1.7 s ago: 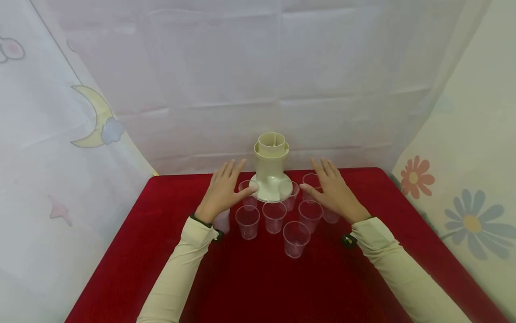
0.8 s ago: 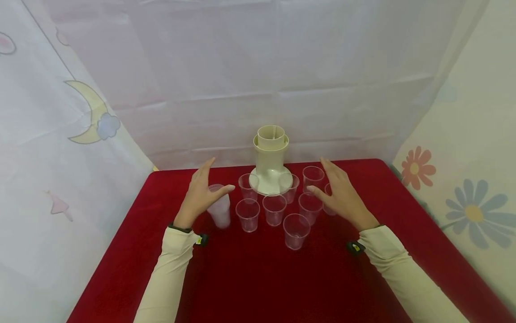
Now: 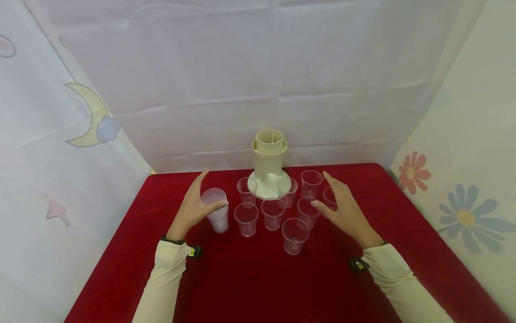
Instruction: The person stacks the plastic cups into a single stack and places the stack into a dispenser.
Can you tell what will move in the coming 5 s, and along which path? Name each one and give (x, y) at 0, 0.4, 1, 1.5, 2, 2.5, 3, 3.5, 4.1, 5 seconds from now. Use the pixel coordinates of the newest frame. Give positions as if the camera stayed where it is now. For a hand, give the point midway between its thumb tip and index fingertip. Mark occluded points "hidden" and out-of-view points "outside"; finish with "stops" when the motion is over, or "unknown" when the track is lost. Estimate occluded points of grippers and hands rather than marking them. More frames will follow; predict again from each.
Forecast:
clear plastic cup: (294, 236) (294, 236) (294, 236) (294, 236) (294, 236) (294, 236) (294, 234) (293, 234) (293, 230) (285, 210)
left hand: (222, 186) (217, 190) (218, 198) (222, 202) (228, 201) (230, 202) stops
right hand: (324, 188) (325, 199) (327, 212) (324, 226) (314, 233) (306, 235) (303, 235) (300, 235) (300, 228) (293, 210)

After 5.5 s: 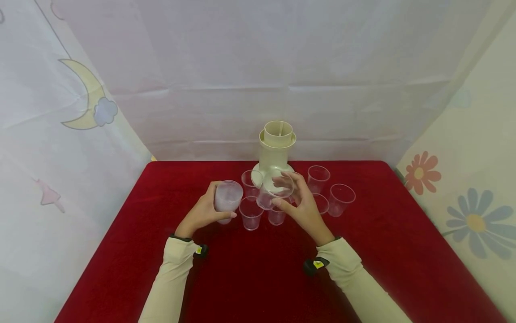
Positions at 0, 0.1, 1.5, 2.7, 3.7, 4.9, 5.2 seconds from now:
clear plastic cup: (274, 191) (269, 188) (244, 178) (232, 191) (230, 196) hidden hidden
right hand: (283, 187) (280, 186) (255, 177) (246, 189) (254, 188) (275, 182) (283, 180)

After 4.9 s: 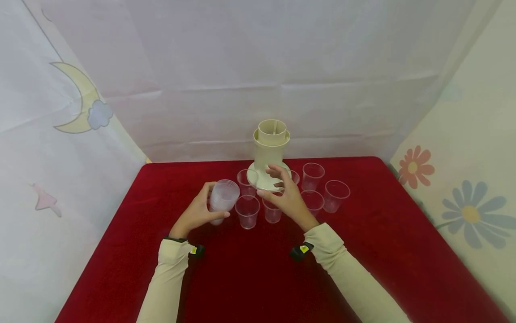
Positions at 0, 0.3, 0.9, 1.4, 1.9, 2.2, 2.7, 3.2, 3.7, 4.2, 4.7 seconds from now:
right hand: (270, 180) (277, 178) (282, 178) (292, 177) (299, 179) (303, 177) (312, 177) (325, 174) (335, 174) (339, 174) (346, 175)

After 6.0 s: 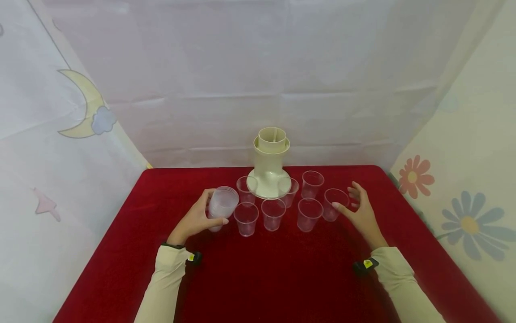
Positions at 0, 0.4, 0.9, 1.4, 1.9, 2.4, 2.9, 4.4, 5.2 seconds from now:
clear plastic cup: (335, 204) (335, 204) (334, 204) (333, 203) (336, 201) (339, 200) (338, 198) (332, 186) (322, 183)
right hand: (351, 194) (348, 197) (344, 199) (342, 198) (346, 195) (349, 192) (348, 191) (346, 180) (337, 177)

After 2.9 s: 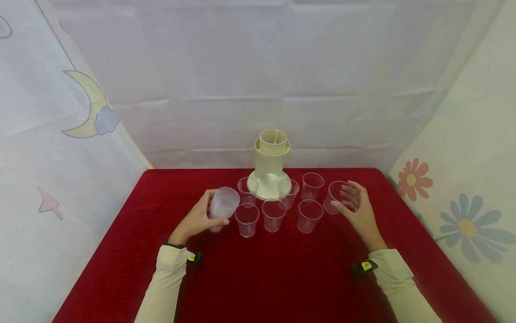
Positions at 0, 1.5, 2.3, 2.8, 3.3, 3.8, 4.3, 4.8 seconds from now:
clear plastic cup: (339, 196) (335, 184) (327, 181) (317, 180) (308, 178) (300, 178) (291, 179) (278, 177)
right hand: (348, 193) (346, 181) (338, 178) (328, 177) (317, 175) (309, 174) (300, 175) (287, 173)

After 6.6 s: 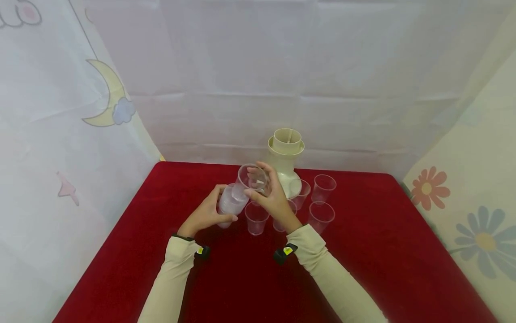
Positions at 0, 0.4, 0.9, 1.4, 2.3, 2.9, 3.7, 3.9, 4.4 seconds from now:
clear plastic cup: (250, 181) (242, 187) (238, 193) (235, 197) hidden hidden hidden hidden hidden
right hand: (257, 179) (249, 184) (246, 190) (249, 188) (285, 181) (304, 184) (327, 183) (333, 186) (342, 193)

